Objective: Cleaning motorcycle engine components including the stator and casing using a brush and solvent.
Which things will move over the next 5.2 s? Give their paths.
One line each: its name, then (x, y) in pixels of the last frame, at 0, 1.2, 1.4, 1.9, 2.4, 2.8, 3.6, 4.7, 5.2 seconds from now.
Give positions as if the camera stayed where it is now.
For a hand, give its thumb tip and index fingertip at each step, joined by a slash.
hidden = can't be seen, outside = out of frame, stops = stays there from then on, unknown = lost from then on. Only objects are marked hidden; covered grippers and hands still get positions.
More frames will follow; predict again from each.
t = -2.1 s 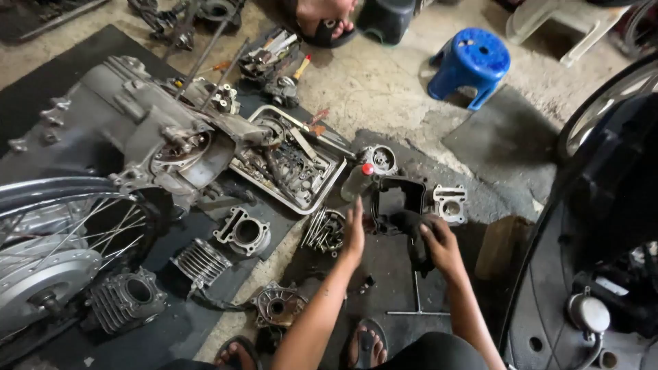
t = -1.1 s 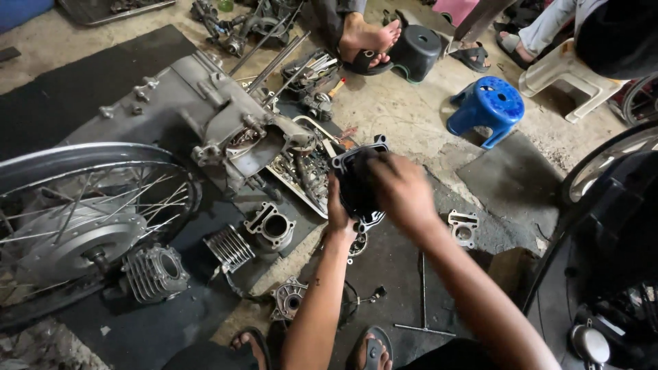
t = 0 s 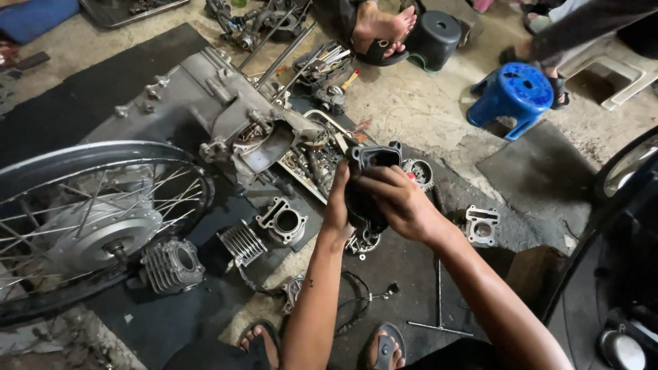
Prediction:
black valve cover: (370, 185) (367, 197) (369, 196) (371, 192) (369, 192) (366, 190) (366, 195) (357, 192) (358, 189)
dark cleaning rag: (368, 193) (374, 178) (379, 177) (384, 173) (388, 173) (371, 185) (385, 171) (390, 234) (356, 207)
left hand: (344, 159)/(365, 148) (363, 174)/(371, 159) (363, 173)/(371, 157) (355, 166)/(369, 153) (350, 163)/(369, 148) (339, 170)/(353, 163) (349, 165)/(365, 156) (329, 190)/(351, 142) (339, 179)/(349, 143)
right hand: (376, 196)/(355, 182) (375, 195)/(366, 182) (377, 186)/(370, 183) (383, 199)/(365, 172) (402, 186)/(392, 162) (372, 205)/(354, 190) (382, 191)/(371, 170) (381, 221)/(374, 226) (364, 232)/(344, 217)

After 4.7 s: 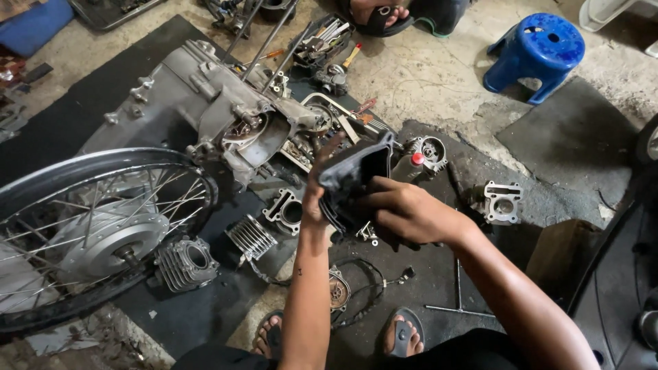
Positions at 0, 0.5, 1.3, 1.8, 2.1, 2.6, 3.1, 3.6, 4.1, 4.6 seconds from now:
black valve cover: (355, 183) (358, 179) (345, 177) (352, 178) (347, 173) (365, 183) (352, 175) (328, 160) (328, 160) (384, 166)
dark cleaning rag: (389, 228) (356, 199) (365, 188) (382, 229) (403, 169) (400, 143) (408, 153) (361, 210) (362, 194) (431, 210)
left hand: (321, 185)/(344, 130) (333, 173)/(344, 132) (317, 187)/(328, 127) (342, 186)/(337, 132) (331, 168)/(333, 124) (336, 172)/(348, 151) (324, 164)/(335, 137) (290, 163)/(297, 145) (296, 162)/(300, 144) (401, 196)/(390, 144)
right hand: (378, 216)/(372, 220) (365, 225)/(344, 210) (373, 210)/(360, 193) (370, 213)/(353, 204) (409, 166)/(399, 141) (403, 162)/(397, 131) (423, 155)/(413, 124) (363, 223)/(351, 202) (373, 207)/(357, 192) (418, 157)/(398, 167)

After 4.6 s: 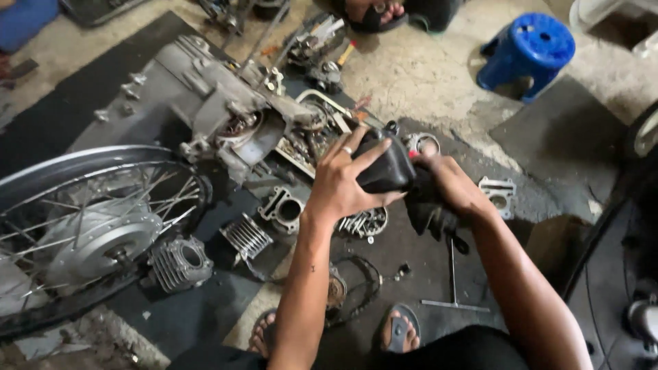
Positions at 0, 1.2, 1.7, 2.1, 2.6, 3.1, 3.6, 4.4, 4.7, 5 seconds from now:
black valve cover: (382, 164) (350, 159) (400, 155) (394, 181) (400, 173) (391, 179) (396, 184) (372, 171) (382, 174) (373, 167)
dark cleaning rag: (429, 209) (404, 190) (434, 212) (448, 205) (483, 161) (403, 150) (418, 151) (378, 163) (393, 165) (379, 165)
left hand: (399, 194)/(388, 142) (315, 153)/(326, 131) (412, 173)/(386, 131) (369, 153)/(383, 143) (398, 169)/(394, 172) (377, 168)/(386, 176) (382, 166)/(392, 189) (352, 150)/(368, 153) (366, 154)/(381, 158) (359, 150)/(372, 155)
right hand: (417, 156)/(397, 166) (406, 158)/(404, 154) (426, 165)/(420, 174) (447, 158)/(442, 183) (525, 123)/(506, 140) (407, 149)/(406, 141) (419, 152)/(416, 148) (371, 195)/(367, 183) (388, 175)/(387, 164) (372, 190)/(368, 178)

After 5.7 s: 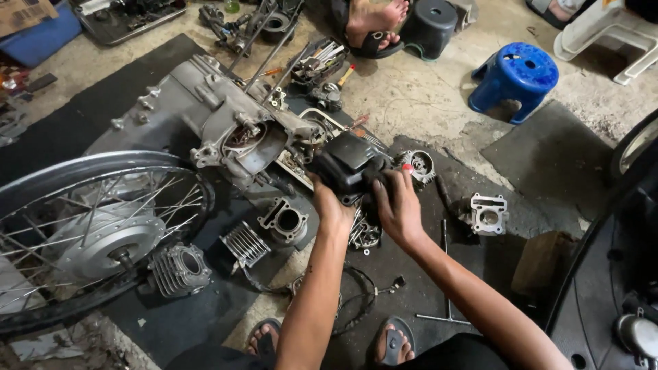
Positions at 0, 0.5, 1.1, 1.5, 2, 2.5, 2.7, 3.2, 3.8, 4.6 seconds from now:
black valve cover: (347, 164) (345, 159) (368, 179) (363, 176) (355, 188) (365, 197) (367, 195) (361, 196) (364, 186) (340, 191)
dark cleaning rag: (379, 173) (392, 178) (404, 208) (380, 174) (383, 168) (375, 182) (378, 179) (368, 187) (376, 215) (405, 251)
left hand: (315, 159)/(335, 157) (316, 159)/(337, 159) (325, 165)/(347, 167) (322, 158)/(362, 156) (322, 161)/(354, 154) (367, 196)/(363, 155) (368, 195)/(360, 153) (351, 194)/(357, 155) (350, 184)/(349, 149) (325, 177)/(329, 171)
right hand: (375, 183)/(381, 175) (392, 175)/(395, 167) (394, 170)/(389, 187) (369, 196)/(372, 188) (381, 186)/(383, 170) (368, 205)/(360, 177) (371, 198)/(367, 174) (361, 210)/(352, 182) (376, 216)/(359, 200) (403, 263)/(409, 245)

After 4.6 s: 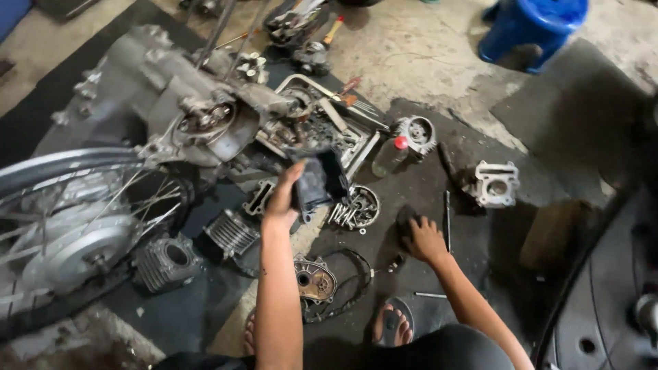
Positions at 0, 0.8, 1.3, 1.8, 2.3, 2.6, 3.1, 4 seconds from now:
black valve cover: (321, 181) (363, 198) (406, 195) (400, 194) stops
red-tipped wooden brush: (331, 33) (331, 33) (331, 33) (331, 33) (331, 33) (331, 33) (343, 27) (454, 24)
left hand: (304, 165)/(311, 155) (351, 186)/(356, 187) (336, 180)/(334, 180) (336, 156)/(334, 156) (354, 74)/(348, 72) (335, 66)/(332, 59) (335, 60)/(332, 58) (412, 81)/(406, 78)
right hand: (406, 241)/(412, 221) (370, 189)/(381, 194) (423, 193)/(426, 197) (424, 175)/(425, 165) (418, 174)/(421, 162) (402, 189)/(411, 181) (400, 185)/(408, 173) (454, 185)/(466, 165)

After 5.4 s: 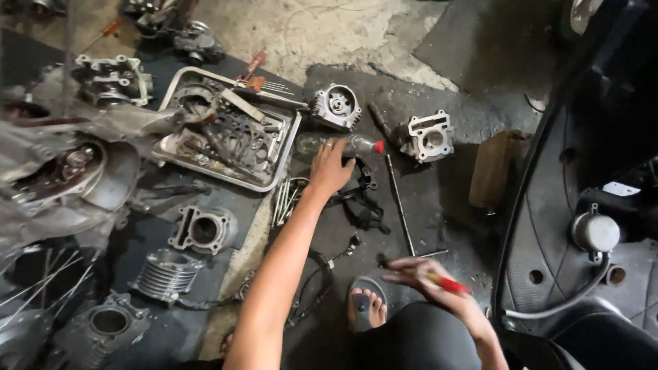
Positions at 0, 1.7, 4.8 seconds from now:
red-tipped wooden brush: (437, 280) (240, 200) hidden
clear plastic bottle with red cap: (339, 147) (89, 173) (50, 195)
left hand: (351, 163)/(349, 142) (90, 182)/outside (8, 158)/outside
right hand: (429, 280)/(418, 276) (220, 233)/(223, 223) (181, 354)/(179, 341)

